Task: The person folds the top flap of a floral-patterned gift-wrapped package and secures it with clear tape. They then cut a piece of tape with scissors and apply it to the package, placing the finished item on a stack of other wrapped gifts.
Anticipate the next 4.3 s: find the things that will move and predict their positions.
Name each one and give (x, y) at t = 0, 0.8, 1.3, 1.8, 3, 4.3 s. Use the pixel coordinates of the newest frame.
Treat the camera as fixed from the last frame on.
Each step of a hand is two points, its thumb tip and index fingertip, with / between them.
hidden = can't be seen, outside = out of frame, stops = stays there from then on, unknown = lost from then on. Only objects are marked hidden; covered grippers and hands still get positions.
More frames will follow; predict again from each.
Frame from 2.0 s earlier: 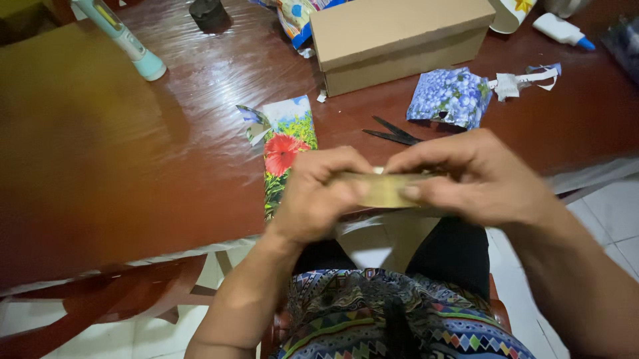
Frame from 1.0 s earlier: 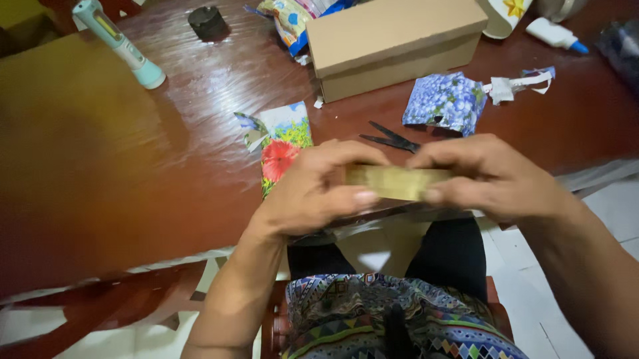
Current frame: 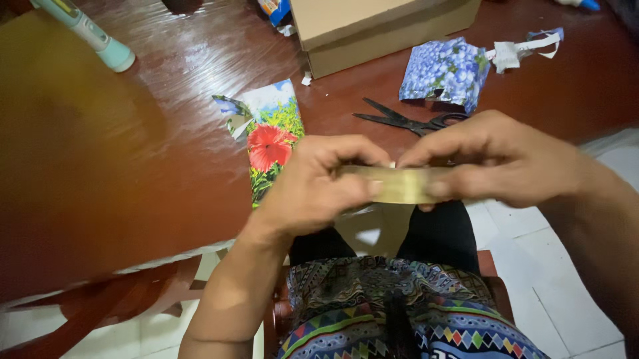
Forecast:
roll of clear tape: (397, 185) (389, 177) (388, 175) (387, 170) (395, 182) (395, 169)
left hand: (375, 188)/(383, 176) (331, 173)/(351, 161) (351, 177)/(362, 166) (367, 174)/(366, 166) (362, 189)/(380, 179) (339, 167)/(358, 160)
right hand: (433, 188)/(401, 173) (452, 185)/(411, 166) (431, 171)/(405, 164) (411, 166)/(402, 168) (426, 175)/(406, 178) (457, 178)/(414, 177)

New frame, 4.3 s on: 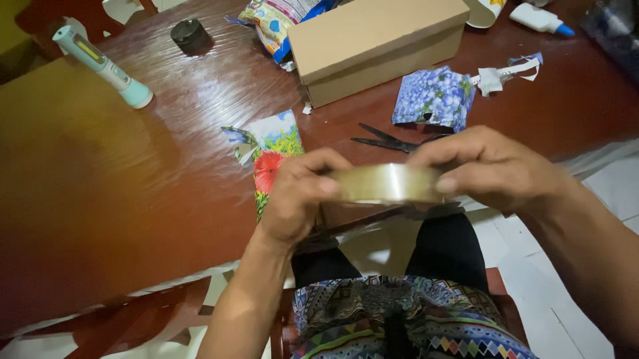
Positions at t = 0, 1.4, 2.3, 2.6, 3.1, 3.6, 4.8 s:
roll of clear tape: (385, 184) (385, 210) (383, 199) (378, 199) (371, 213) (359, 202) (403, 209)
left hand: (334, 184)/(352, 178) (357, 213)/(365, 206) (324, 192)/(352, 190) (304, 189)/(336, 189) (293, 197)/(317, 204) (286, 183)/(304, 187) (380, 210)/(380, 228)
right hand: (443, 191)/(406, 191) (416, 210)/(393, 214) (441, 203)/(389, 188) (446, 204)/(384, 183) (441, 221)/(368, 195) (443, 223)/(366, 175) (427, 220)/(384, 170)

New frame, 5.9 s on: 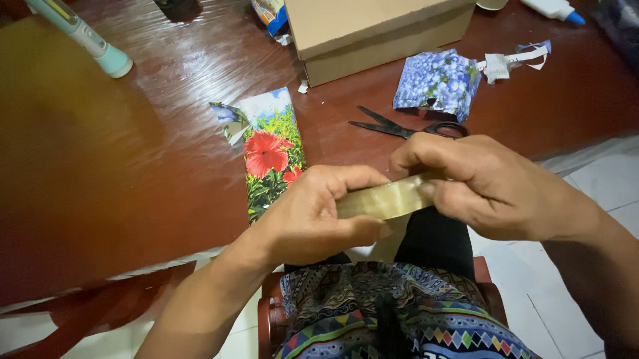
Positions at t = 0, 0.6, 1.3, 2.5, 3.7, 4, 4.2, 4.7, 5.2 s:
roll of clear tape: (387, 198) (386, 201) (386, 210) (320, 135) (340, 127) (333, 134) (338, 137) (337, 140) (331, 145)
black scissors: (405, 133) (405, 133) (405, 133) (402, 154) (384, 121) (388, 111) (397, 117) (515, 184) (476, 185)
left hand: (377, 231)/(392, 208) (391, 229)/(396, 206) (388, 237)/(402, 215) (317, 156)/(325, 132) (372, 156)/(337, 124) (370, 159)/(342, 131) (377, 167)/(352, 136) (351, 167)/(350, 132) (361, 170)/(352, 138)
right hand: (433, 192)/(408, 177) (432, 202)/(413, 187) (437, 204)/(427, 200) (448, 180)/(419, 139) (416, 145)/(415, 122) (415, 131)/(435, 62) (418, 127)/(411, 62) (528, 193)/(488, 149) (497, 200)/(461, 156)

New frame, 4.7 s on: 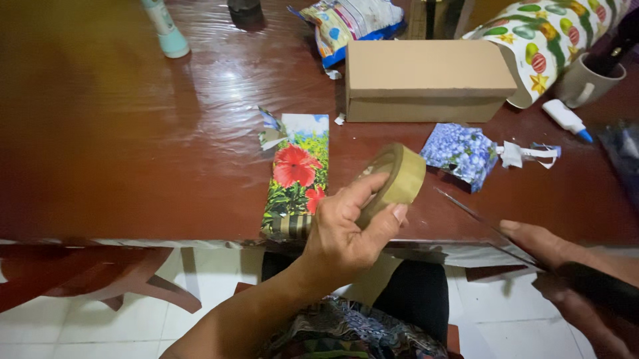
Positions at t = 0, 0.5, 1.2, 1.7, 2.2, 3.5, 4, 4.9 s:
roll of clear tape: (390, 184) (383, 186) (369, 190) (365, 167) (389, 187) (406, 215) (401, 218) (398, 218)
black scissors: (539, 265) (509, 258) (475, 246) (494, 199) (410, 185) stops
left hand: (399, 211)/(402, 181) (405, 216)/(402, 186) (394, 217)/(388, 190) (365, 191)/(369, 171) (388, 208)/(396, 194) (407, 230)/(416, 224) stops
right hand: (537, 279)/(509, 230) (509, 277)/(486, 229) (495, 278)/(472, 223) (512, 223)/(488, 189) (454, 183)/(448, 143) (444, 213)/(414, 195) (431, 211)/(414, 194) (427, 208)/(408, 195)

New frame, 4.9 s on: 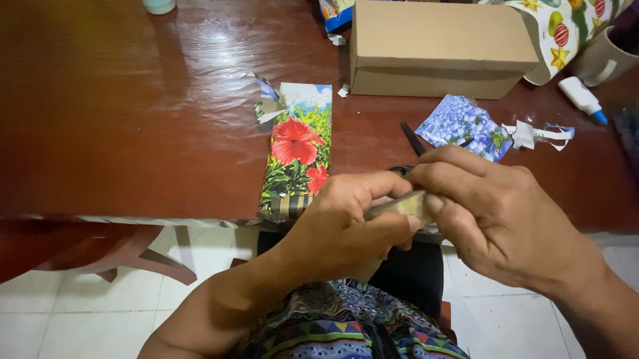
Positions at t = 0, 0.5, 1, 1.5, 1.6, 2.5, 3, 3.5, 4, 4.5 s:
roll of clear tape: (404, 207) (419, 201) (434, 209) (448, 212) (449, 214) (452, 215) (448, 217) (450, 214) (437, 227) (434, 219)
left hand: (415, 220)/(418, 212) (396, 210)/(416, 208) (406, 210)/(422, 226) (427, 212)/(443, 227) (422, 213)/(445, 227) (429, 214)/(445, 226) (421, 216)/(447, 224) (429, 226)/(447, 216) (435, 261)/(433, 241) (435, 250)/(431, 234)
right hand: (439, 197)/(417, 182) (459, 205)/(427, 184) (460, 215)/(445, 183) (476, 218)/(450, 182) (477, 218)/(451, 183) (477, 219)/(456, 187) (475, 217)/(454, 184) (481, 213)/(455, 176) (464, 216)/(438, 198) (475, 210)/(444, 185)

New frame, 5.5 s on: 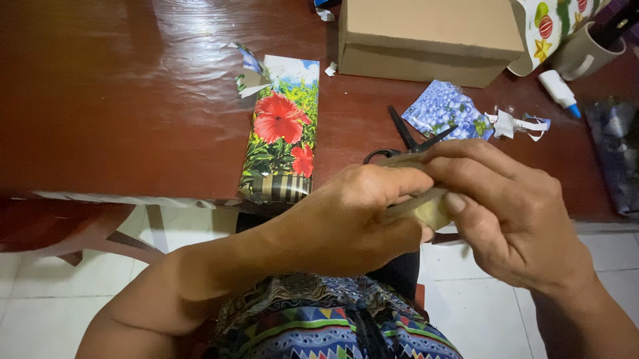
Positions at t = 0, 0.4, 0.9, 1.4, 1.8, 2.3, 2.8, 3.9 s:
roll of clear tape: (423, 201) (423, 197) (413, 187) (418, 189) (424, 182) (426, 195) (425, 194) (445, 144)
left hand: (428, 232)/(422, 220) (427, 232)/(431, 212) (421, 221)/(436, 199) (422, 223)/(435, 202) (413, 199)/(427, 197) (412, 189)/(417, 206) (396, 190)/(420, 202) (449, 186)/(461, 124)
right hand: (453, 191)/(432, 168) (464, 190)/(427, 159) (456, 187)/(425, 154) (454, 195)/(420, 155) (463, 204)/(426, 144) (433, 210)/(426, 159) (435, 214)/(431, 157) (455, 192)/(437, 176)

